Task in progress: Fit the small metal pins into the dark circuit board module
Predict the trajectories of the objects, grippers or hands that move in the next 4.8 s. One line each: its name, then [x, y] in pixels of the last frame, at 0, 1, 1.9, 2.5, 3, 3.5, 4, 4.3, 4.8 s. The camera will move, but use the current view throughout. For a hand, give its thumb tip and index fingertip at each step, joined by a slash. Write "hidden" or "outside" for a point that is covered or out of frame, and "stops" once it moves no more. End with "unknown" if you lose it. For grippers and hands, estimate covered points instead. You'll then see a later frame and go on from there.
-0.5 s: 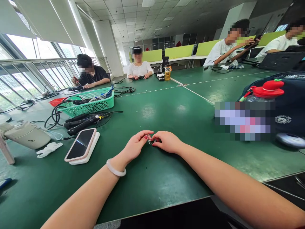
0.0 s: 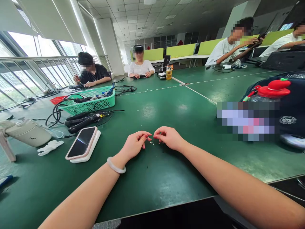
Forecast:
small dark circuit board module: [150, 138] [149, 138] [148, 138] [143, 135] [143, 135] [145, 137] [147, 140] stops
left hand: [148, 135]/[151, 136] [150, 142]/[153, 136] [150, 141]/[152, 136] [146, 137]/[148, 133] [146, 137]/[148, 134] [147, 139]/[148, 135] [150, 144]/[150, 139] [152, 147]/[150, 143] [151, 148]/[147, 142]
right hand: [155, 137]/[155, 139] [154, 139]/[154, 134] [153, 138]/[154, 134] [159, 144]/[160, 145] [159, 142]/[160, 144] [160, 140]/[160, 143] [153, 139]/[152, 142] [150, 142]/[150, 144] [150, 142]/[150, 143]

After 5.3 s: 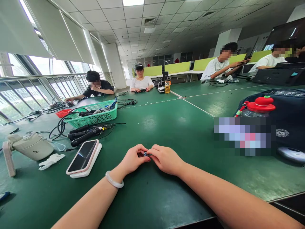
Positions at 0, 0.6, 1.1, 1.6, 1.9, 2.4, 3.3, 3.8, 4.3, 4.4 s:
right hand: [151, 157]/[147, 155] [152, 157]/[147, 155] [171, 137]/[166, 132] unknown

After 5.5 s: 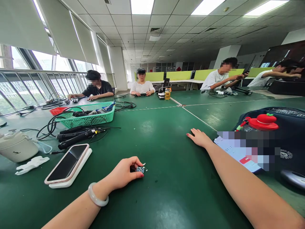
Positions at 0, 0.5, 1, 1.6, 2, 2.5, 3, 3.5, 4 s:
small dark circuit board module: [141, 169] [141, 170] [140, 170] [140, 169] [134, 159] [135, 162] stops
left hand: [143, 175]/[141, 169] [143, 175]/[141, 169] [143, 175]/[141, 169] [144, 173]/[141, 168] [134, 160]/[135, 156] [121, 136]/[118, 132] [120, 137]/[115, 133] unknown
right hand: [187, 134]/[191, 130] [187, 134]/[190, 130] [187, 134]/[190, 130] [187, 134]/[190, 129] [182, 135]/[182, 128] [184, 135]/[185, 129] [184, 136]/[185, 130] [186, 132]/[189, 127] [187, 133]/[192, 129]

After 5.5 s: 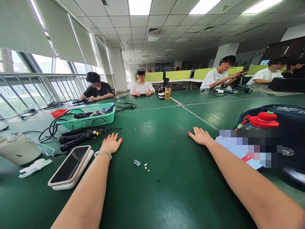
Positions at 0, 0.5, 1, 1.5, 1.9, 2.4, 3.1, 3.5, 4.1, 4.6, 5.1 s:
small dark circuit board module: [137, 163] [137, 163] [137, 163] [137, 163] [137, 163] [140, 163] [144, 163] [144, 165] [151, 164] hidden hidden
right hand: [188, 133]/[194, 128] [194, 122]/[206, 122] [192, 126]/[205, 125] [191, 126]/[204, 125] [188, 126]/[199, 121] [158, 184]/[153, 167] [159, 169]/[156, 174] [159, 174]/[158, 175] [155, 168]/[154, 172] [157, 168]/[150, 169] [159, 169]/[148, 167]

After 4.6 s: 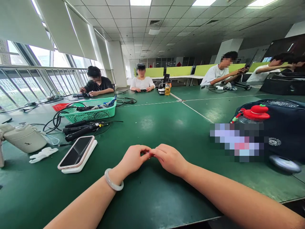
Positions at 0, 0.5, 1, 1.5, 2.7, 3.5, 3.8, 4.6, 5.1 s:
left hand: [153, 154]/[154, 155] [152, 152]/[153, 154] [153, 154]/[154, 154] [152, 155]/[154, 155] [147, 150]/[148, 149] [145, 150]/[146, 148] [146, 150]/[147, 148] [152, 155]/[152, 152] [151, 155]/[152, 151]
right hand: [157, 154]/[150, 155] [158, 154]/[148, 152] [158, 154]/[148, 152] [158, 154]/[148, 152] [163, 151]/[156, 153] [154, 154]/[151, 151] [149, 154]/[149, 153] [151, 151]/[151, 153] [151, 150]/[152, 151]

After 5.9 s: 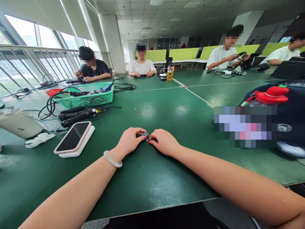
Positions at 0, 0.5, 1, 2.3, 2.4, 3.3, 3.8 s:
bunch of small metal pins: [148, 140] [149, 139] [150, 138] hidden hidden hidden [142, 139]
left hand: [146, 137]/[147, 133] [148, 140]/[148, 136] [150, 141]/[150, 137] [115, 127]/[117, 125] [110, 128]/[112, 127] [114, 124]/[116, 123] [128, 124]/[130, 121]
right hand: [150, 141]/[151, 142] [154, 135]/[153, 137] [152, 135]/[151, 136] [155, 135]/[156, 136] [156, 134]/[156, 137] [156, 135]/[155, 138] [155, 135]/[154, 138]

